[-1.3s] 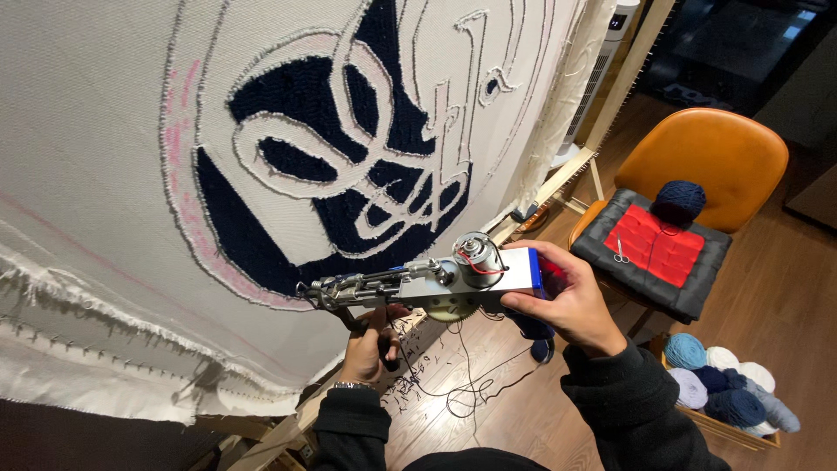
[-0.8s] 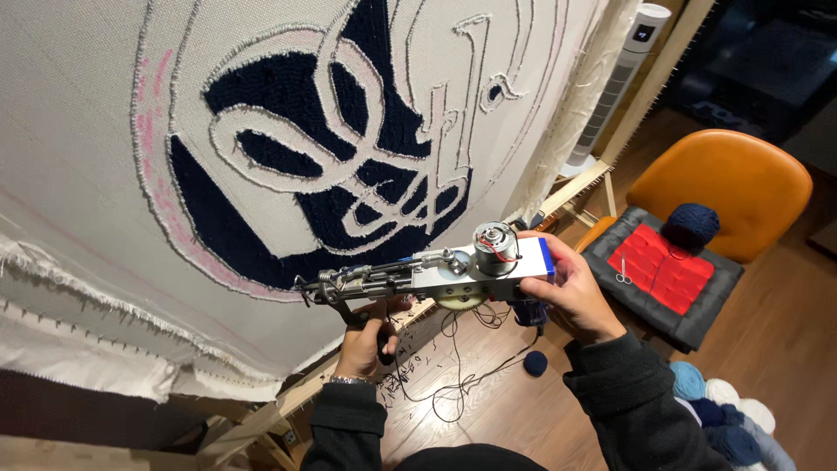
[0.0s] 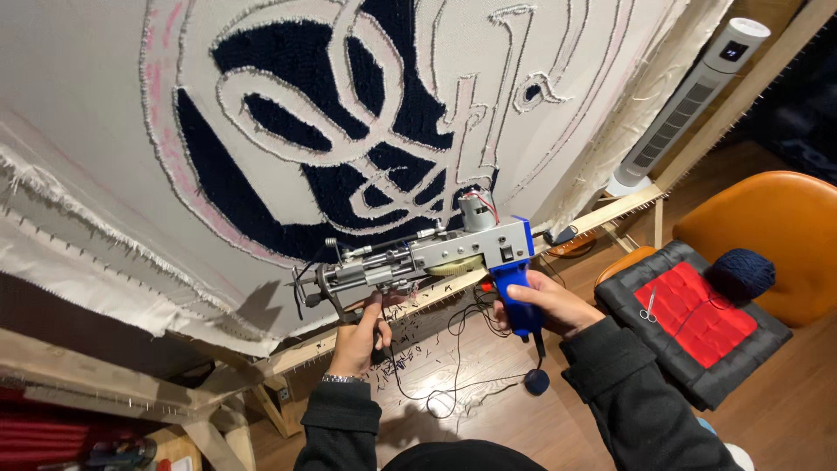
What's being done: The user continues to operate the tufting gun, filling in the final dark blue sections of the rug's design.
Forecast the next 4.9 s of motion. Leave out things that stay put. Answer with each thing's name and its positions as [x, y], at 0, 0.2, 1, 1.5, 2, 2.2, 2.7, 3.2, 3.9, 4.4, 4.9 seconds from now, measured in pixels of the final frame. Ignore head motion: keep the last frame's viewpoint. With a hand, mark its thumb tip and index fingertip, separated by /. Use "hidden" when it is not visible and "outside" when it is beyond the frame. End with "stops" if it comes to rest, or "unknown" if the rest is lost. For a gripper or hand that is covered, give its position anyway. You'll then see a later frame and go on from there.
silver and blue tufting gun: [438, 258] [440, 266] [401, 262] [376, 259] [380, 258] [375, 260] [375, 277] [379, 281] [372, 276] [355, 262] [357, 253]
left hand: [376, 307]/[388, 307] [377, 314]/[390, 316] [346, 318]/[353, 321] [308, 304]/[330, 301] [310, 292]/[322, 300] [312, 289]/[310, 305] [308, 293]/[297, 315] [303, 287]/[262, 303] [303, 281]/[264, 300] [285, 264]/[256, 285] [261, 274]/[242, 289]
right hand: [501, 294]/[500, 297] [495, 294]/[497, 313] [445, 300]/[440, 311] [428, 302]/[410, 311] [428, 303]/[409, 311] [417, 318]/[418, 322] [399, 337]/[413, 344] [412, 338]/[419, 336] [395, 331]/[396, 328] [377, 316]/[380, 313] [387, 310]/[394, 303]

